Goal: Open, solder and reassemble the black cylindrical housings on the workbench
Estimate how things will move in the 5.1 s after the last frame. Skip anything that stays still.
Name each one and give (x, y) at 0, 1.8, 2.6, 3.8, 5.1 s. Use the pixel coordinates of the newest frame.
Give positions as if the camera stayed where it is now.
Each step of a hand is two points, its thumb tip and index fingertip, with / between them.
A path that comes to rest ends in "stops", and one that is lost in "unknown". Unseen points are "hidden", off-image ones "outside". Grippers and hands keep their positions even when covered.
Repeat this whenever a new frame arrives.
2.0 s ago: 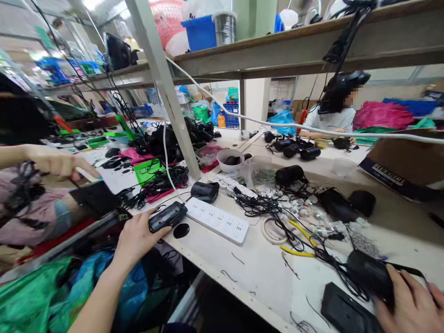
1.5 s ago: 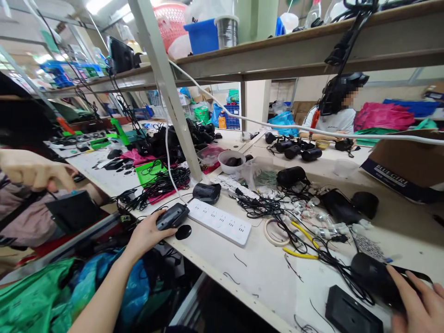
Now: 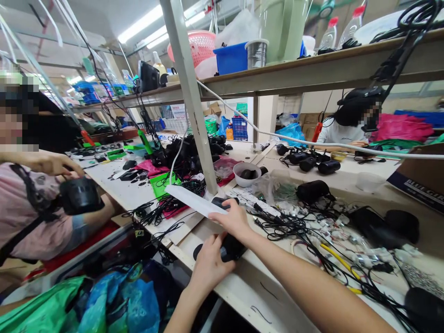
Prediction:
black cylindrical housing with round mount: (231, 247) (233, 232) (229, 236) stops
black housing with wired circuit board: (427, 310) (435, 305) (319, 324) (320, 314) (314, 310)
black curved housing cover: hidden hidden (330, 318) (327, 307) (329, 306)
left hand: (232, 261)/(230, 234) (277, 271)/(268, 246) outside/(320, 288) outside/(306, 286) outside/(303, 295)
right hand: (210, 216)/(222, 205) outside outside/(323, 308) outside/(333, 283) outside/(335, 283)

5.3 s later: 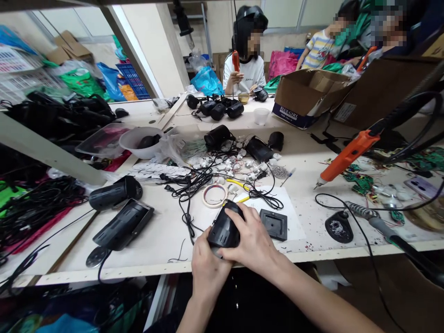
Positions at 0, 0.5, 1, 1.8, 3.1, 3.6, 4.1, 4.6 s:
black curved housing cover: (226, 225) (272, 184) (274, 190) stops
left hand: (221, 248)/(210, 228) (227, 242)/(208, 226) (228, 243)/(210, 218) (227, 241)/(212, 220) (227, 235)/(214, 218) (225, 234)/(213, 219) (223, 235)/(213, 220) (225, 236)/(215, 222)
right hand: (221, 249)/(225, 210) (262, 196)/(273, 175) (247, 211)/(241, 206) (236, 208)/(230, 208) (239, 220)/(229, 213) stops

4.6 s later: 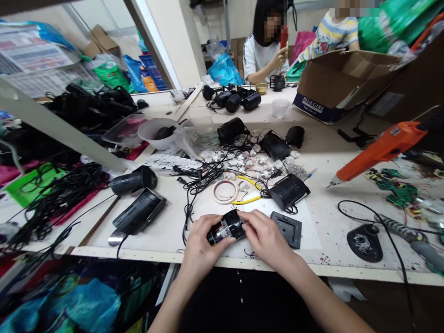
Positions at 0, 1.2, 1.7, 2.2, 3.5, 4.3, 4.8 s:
black housing with wired circuit board: (226, 228) (226, 231) (227, 231) (225, 232) (226, 230) (230, 228) (215, 233)
left hand: (232, 235)/(222, 219) (227, 247)/(211, 215) (231, 244)/(213, 214) (233, 243)/(217, 214) (230, 245)/(223, 219) (225, 249)/(211, 222) (206, 257)/(195, 224)
right hand: (246, 223)/(235, 215) (248, 218)/(240, 210) (250, 217)/(240, 209) (245, 225)/(240, 224) (235, 232)/(234, 240) (252, 254)/(249, 261) (250, 252)/(247, 260)

